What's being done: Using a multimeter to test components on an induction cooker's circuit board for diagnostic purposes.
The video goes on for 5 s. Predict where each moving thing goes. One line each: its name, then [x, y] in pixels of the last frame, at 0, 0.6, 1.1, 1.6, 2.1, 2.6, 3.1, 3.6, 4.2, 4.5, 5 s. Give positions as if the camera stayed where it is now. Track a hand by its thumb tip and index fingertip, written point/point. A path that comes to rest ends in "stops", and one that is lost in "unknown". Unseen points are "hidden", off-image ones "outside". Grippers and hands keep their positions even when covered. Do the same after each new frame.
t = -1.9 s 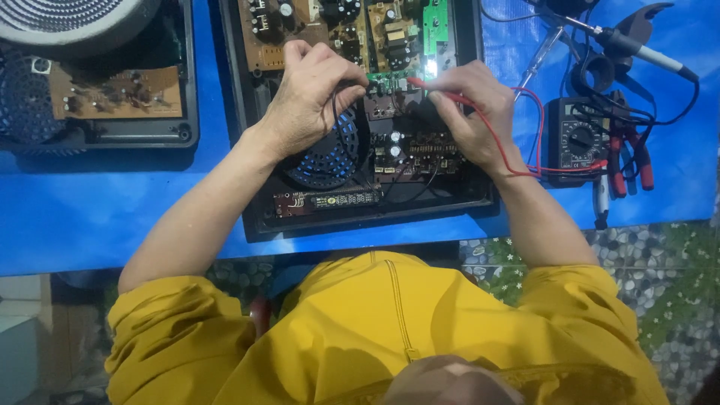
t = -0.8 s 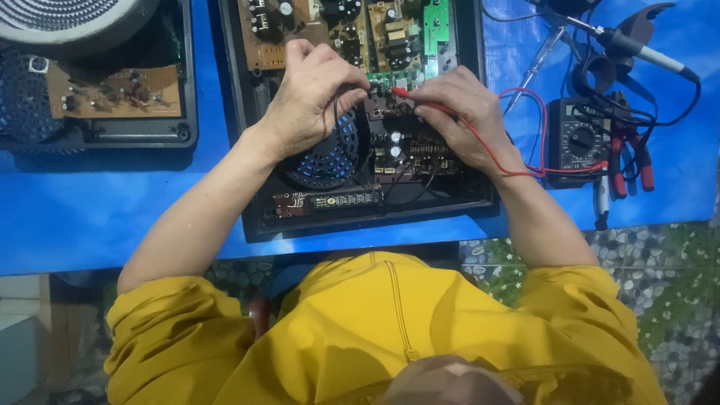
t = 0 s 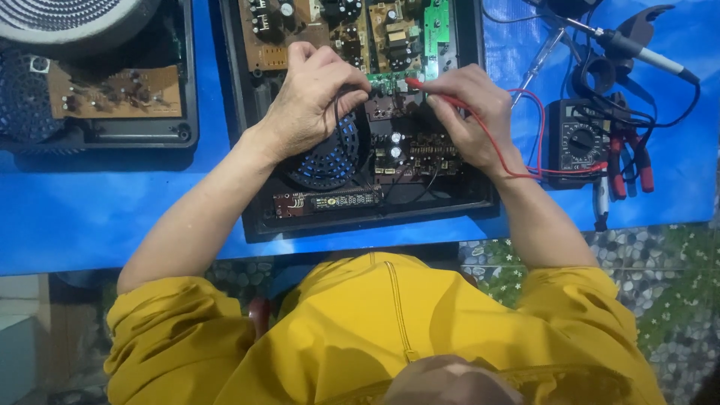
red multimeter probe: [431, 91] [425, 94] [434, 92] [432, 91] [440, 90] [433, 90] [431, 91] [424, 100] [418, 100] stops
right hand: [429, 96]/[422, 87] [422, 100]/[416, 88] [430, 95]/[424, 88] [430, 92]/[424, 88] [438, 86]/[429, 86] [429, 93]/[422, 85] [428, 94]/[422, 87] [421, 103]/[421, 98] [416, 107]/[412, 97] stops

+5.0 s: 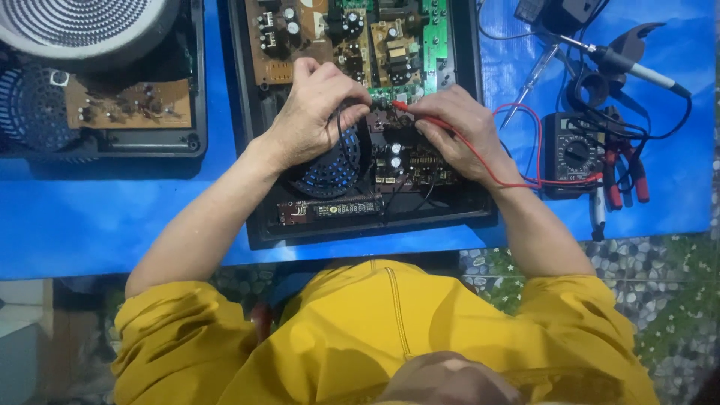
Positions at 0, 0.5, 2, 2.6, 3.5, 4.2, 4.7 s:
black multimeter probe: [352, 102] [353, 105] [352, 101] [352, 100] [351, 100] [304, 71] [308, 72]
left hand: [368, 110]/[367, 103] [370, 115]/[370, 104] [369, 105]/[370, 101] [370, 105]/[369, 100] [369, 103]/[370, 99] [325, 60]/[329, 66] [331, 62]/[332, 65]

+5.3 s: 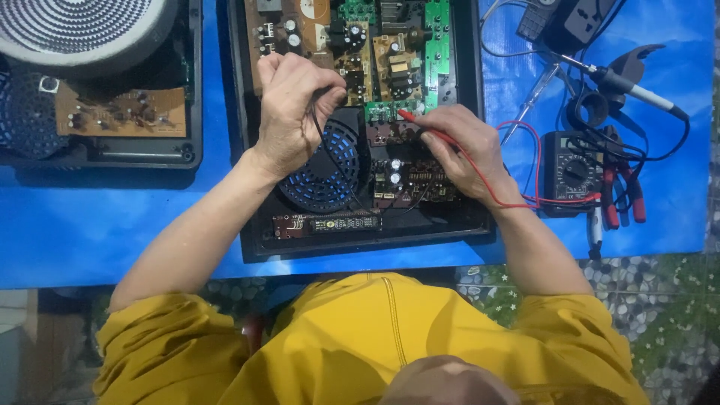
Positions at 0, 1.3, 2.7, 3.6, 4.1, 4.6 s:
black multimeter probe: [323, 92] [326, 97] [331, 104] [333, 104] [337, 107] [337, 101]
left hand: [343, 90]/[343, 90] [346, 93]/[345, 97] [351, 102]/[349, 103] [353, 92]/[343, 95] stops

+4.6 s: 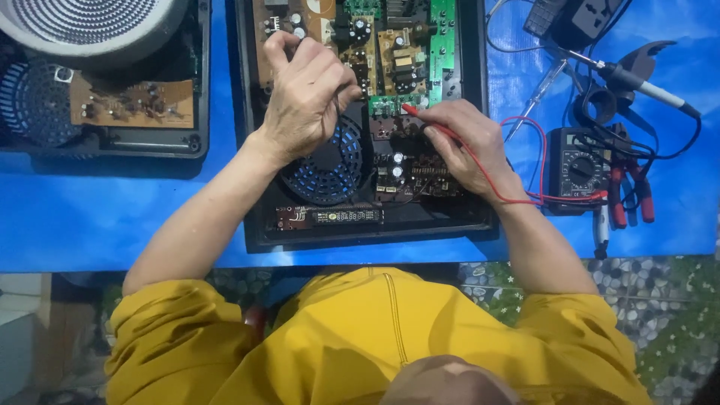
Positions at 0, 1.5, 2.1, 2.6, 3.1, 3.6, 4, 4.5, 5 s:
red multimeter probe: [425, 118] [417, 119] [426, 117] [425, 119] [432, 116] [443, 114] [444, 113] [453, 113] [451, 112]
black multimeter probe: [340, 93] [347, 98] [349, 104] stops
left hand: [360, 83]/[348, 86] [370, 104]/[367, 98] [372, 112]/[368, 107] stops
right hand: [427, 127]/[420, 117] [420, 127]/[411, 117] [428, 122]/[415, 108] [429, 125]/[420, 115] [436, 121]/[426, 115] [446, 117]/[434, 110] [447, 113]/[434, 109] [455, 111]/[442, 109] [454, 108]/[440, 107]

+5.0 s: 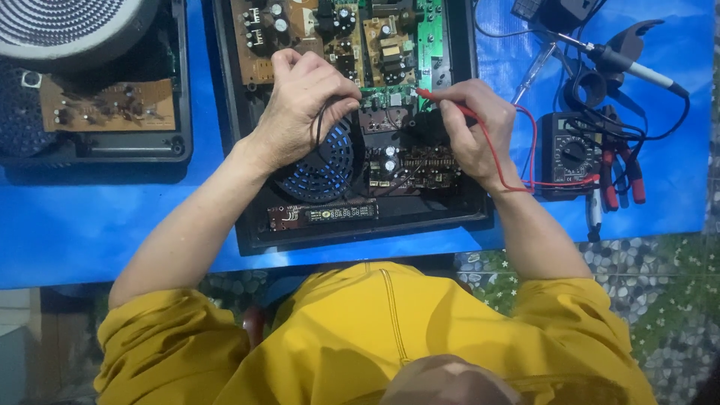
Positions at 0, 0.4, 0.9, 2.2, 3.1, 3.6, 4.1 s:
red multimeter probe: [442, 101] [442, 102] [443, 106] [413, 116] [418, 111] stops
right hand: [446, 98]/[431, 96] [448, 99]/[434, 100] [449, 102]/[434, 104] [416, 119]/[406, 113] [422, 115]/[413, 109] [423, 110]/[412, 104] [422, 110]/[409, 100]

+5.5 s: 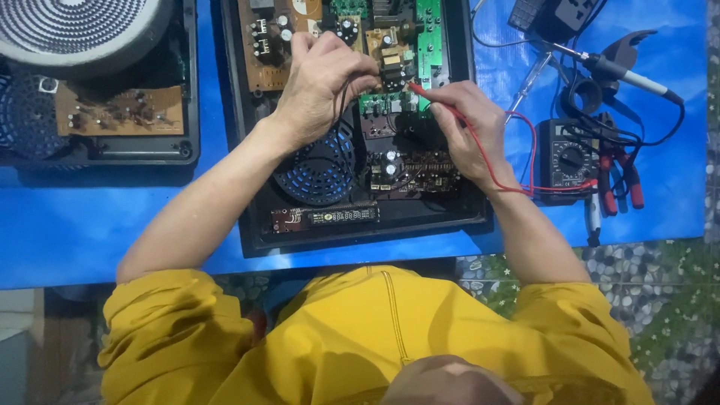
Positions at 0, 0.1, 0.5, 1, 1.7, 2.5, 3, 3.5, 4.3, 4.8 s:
red multimeter probe: [432, 98] [431, 98] [436, 97] [431, 98] [430, 100] [429, 99] [431, 100] [421, 103] [418, 105] [437, 104]
left hand: [381, 86]/[376, 76] [382, 89]/[378, 77] [377, 80]/[373, 68] [378, 79]/[373, 68] [371, 73]/[373, 55] [368, 72]/[373, 52] [360, 77]/[361, 75] [363, 80]/[364, 80] stops
right hand: [433, 103]/[424, 91] [434, 103]/[423, 93] [441, 98]/[431, 96] [434, 102]/[423, 91] [433, 104]/[423, 95] [432, 104]/[421, 91] [438, 103]/[427, 99] [423, 108]/[411, 96] [421, 111]/[409, 100] [442, 103]/[430, 100]

